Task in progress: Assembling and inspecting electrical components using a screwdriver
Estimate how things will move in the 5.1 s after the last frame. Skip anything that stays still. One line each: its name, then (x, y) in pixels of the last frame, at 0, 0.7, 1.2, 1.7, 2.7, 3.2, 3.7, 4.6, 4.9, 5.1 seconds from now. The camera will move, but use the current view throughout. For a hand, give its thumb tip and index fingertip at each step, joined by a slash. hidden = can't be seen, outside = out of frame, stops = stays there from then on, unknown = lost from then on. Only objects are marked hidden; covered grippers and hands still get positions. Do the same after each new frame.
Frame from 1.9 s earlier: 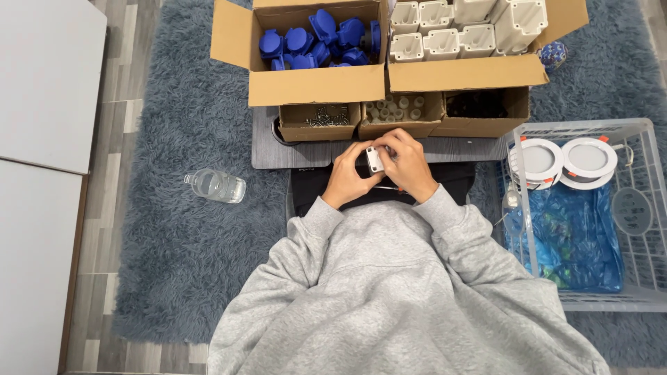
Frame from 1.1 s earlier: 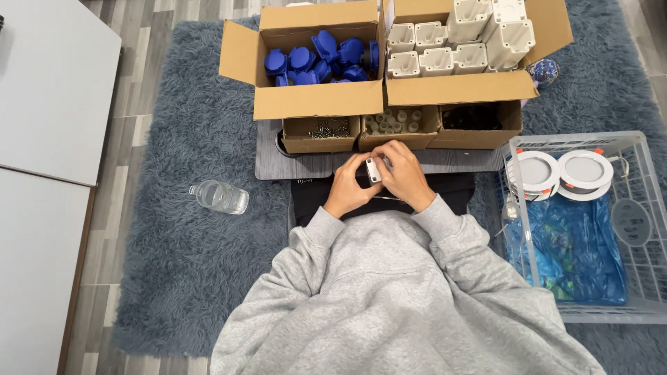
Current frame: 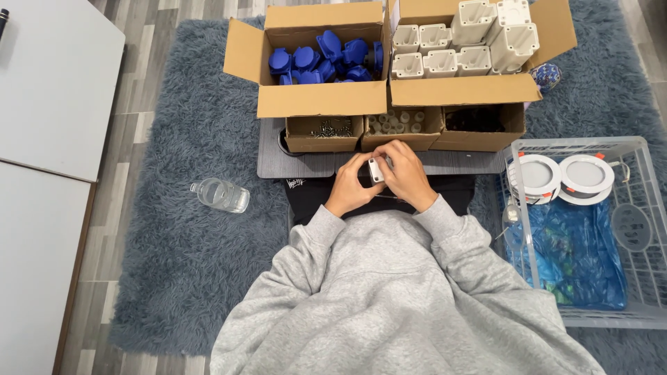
right hand: (378, 159)/(376, 156) (378, 158)/(375, 157) (379, 158)/(376, 157) (380, 158)/(376, 156) (380, 161)/(377, 159) (391, 166)/(388, 164) (387, 170)/(383, 170) (386, 159)/(381, 157) stops

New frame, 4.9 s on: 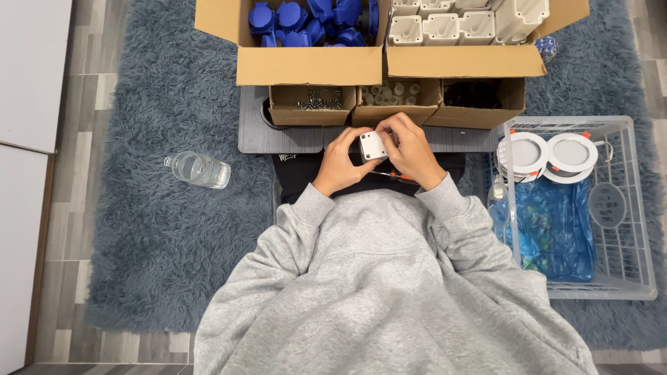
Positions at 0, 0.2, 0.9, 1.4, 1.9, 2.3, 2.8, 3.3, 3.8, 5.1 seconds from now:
white plastic socket housing: (372, 147) (373, 146) (372, 146) (373, 145) (373, 145) (368, 145) (369, 152) (384, 157) stops
left hand: (378, 163)/(371, 131) (379, 163)/(371, 131) (379, 162)/(372, 131) (379, 161)/(372, 131) (378, 162)/(373, 132) (379, 161)/(362, 134) (369, 161)/(362, 131) (387, 181)/(383, 151) (378, 165)/(382, 139) (379, 167)/(377, 132)
right hand: (383, 132)/(378, 130) (385, 132)/(379, 131) (383, 134)/(378, 133) (384, 133)/(380, 130) (384, 133)/(380, 130) (409, 135)/(405, 130) (409, 141)/(404, 140) (396, 161)/(394, 135) (390, 182)/(389, 142) (393, 173)/(391, 139)

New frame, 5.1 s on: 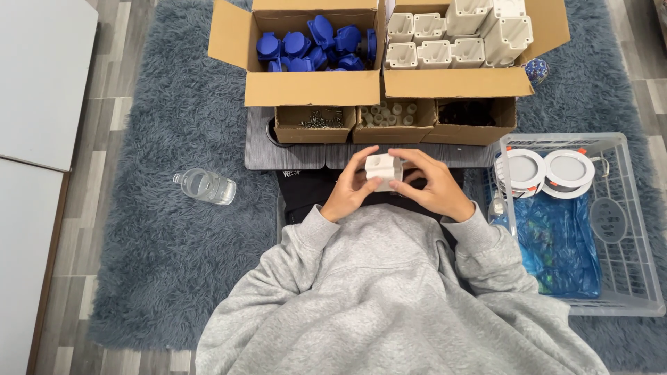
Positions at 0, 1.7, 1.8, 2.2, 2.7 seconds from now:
white plastic socket housing: (382, 172) hidden (477, 29) stops
left hand: (380, 179)/(376, 145) (397, 206)/(399, 188) (395, 203)/(396, 184) (388, 197)/(388, 191) (389, 200)/(384, 195)

